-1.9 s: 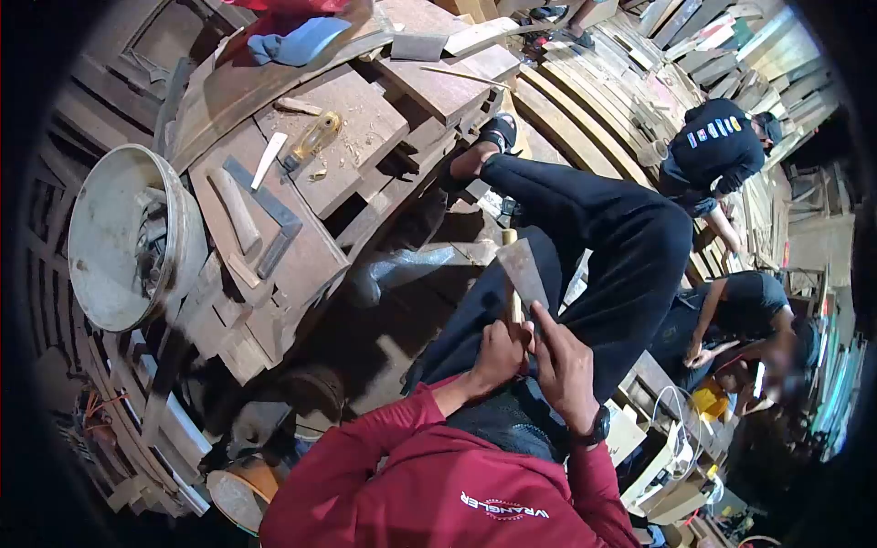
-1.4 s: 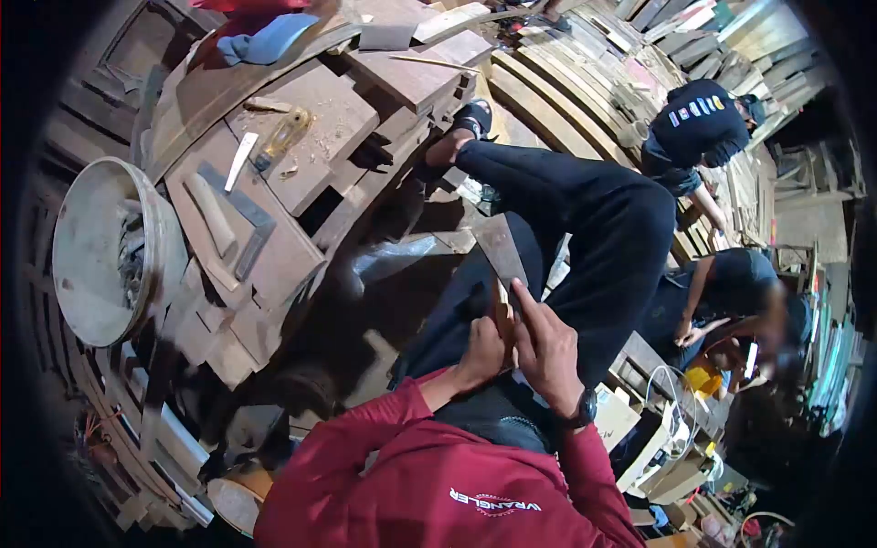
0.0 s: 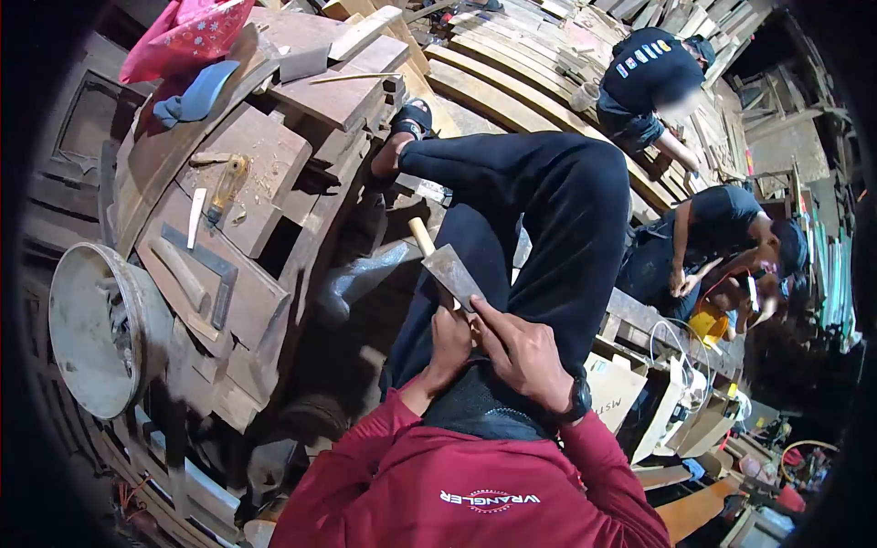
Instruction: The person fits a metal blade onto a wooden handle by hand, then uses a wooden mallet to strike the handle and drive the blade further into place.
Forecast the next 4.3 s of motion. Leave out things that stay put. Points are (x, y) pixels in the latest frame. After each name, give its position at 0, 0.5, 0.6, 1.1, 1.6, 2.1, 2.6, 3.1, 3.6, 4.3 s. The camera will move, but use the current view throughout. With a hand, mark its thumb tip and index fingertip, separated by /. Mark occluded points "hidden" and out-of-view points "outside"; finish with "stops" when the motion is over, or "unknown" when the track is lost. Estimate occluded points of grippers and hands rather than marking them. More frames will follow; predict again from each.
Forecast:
flat grey blade: (456, 279) (472, 257) (463, 276) (459, 255) (456, 276) (452, 260) (454, 278) (459, 269) (459, 258) (464, 268)
light wooden handle: (440, 271) (451, 272) (440, 272) (460, 275) (433, 262) (459, 255) (446, 267) (442, 269) (454, 278) (438, 265)
left hand: (471, 302)/(470, 298) (479, 304)/(474, 301) (472, 300)/(469, 296) (488, 315)/(477, 305) (473, 305)/(470, 310) (493, 315)/(479, 305) (479, 313)/(478, 316) (469, 297)/(471, 296) (483, 303)/(481, 304) (474, 297)/(478, 300)

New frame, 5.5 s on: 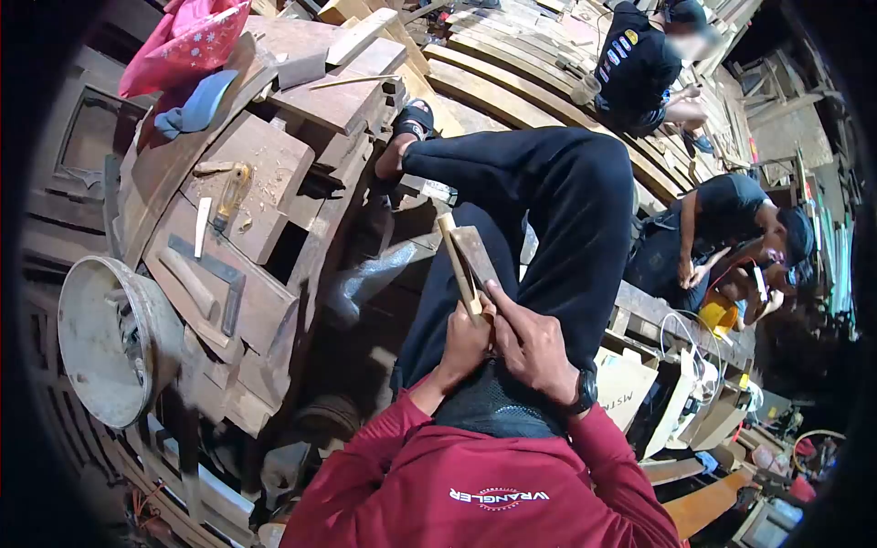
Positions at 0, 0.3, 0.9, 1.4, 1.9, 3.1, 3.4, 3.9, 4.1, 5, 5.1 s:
flat grey blade: (477, 260) (481, 255) (467, 258) (463, 278) (474, 254) (464, 260) (462, 270) (466, 278) (467, 271) (479, 256) (472, 266)
light wooden handle: (459, 267) (463, 270) (466, 278) (451, 267) (470, 277) (476, 264) (475, 259) (449, 267) (447, 265) (465, 269) (457, 264)
right hand: (499, 322)/(495, 281) (497, 318)/(492, 280) (496, 321)/(485, 285) (492, 329)/(483, 298) (496, 317)/(488, 285) (494, 322)/(485, 288) (498, 327)/(486, 296) (500, 328)/(490, 301) (497, 323)/(486, 295) (493, 321)/(486, 283) (494, 324)/(488, 287)

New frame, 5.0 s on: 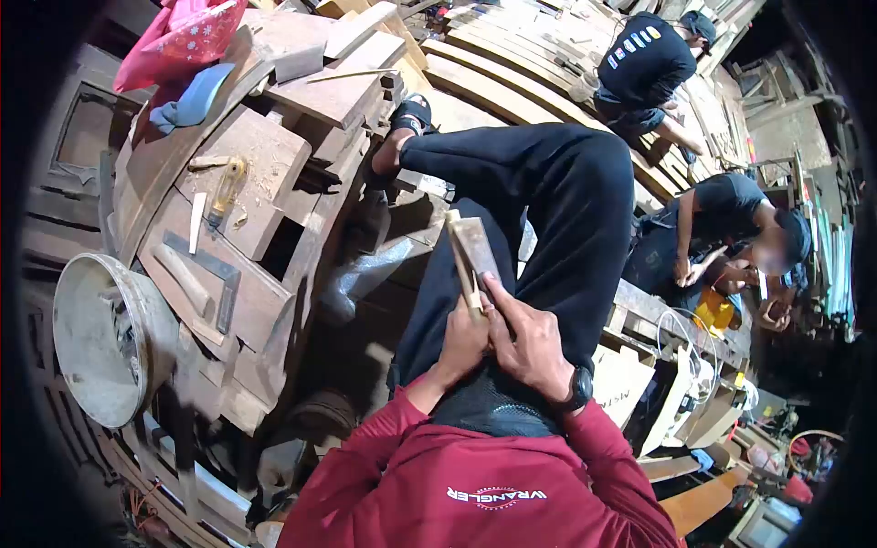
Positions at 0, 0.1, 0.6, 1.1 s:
flat grey blade: (478, 252) (472, 263) (475, 256) (470, 273)

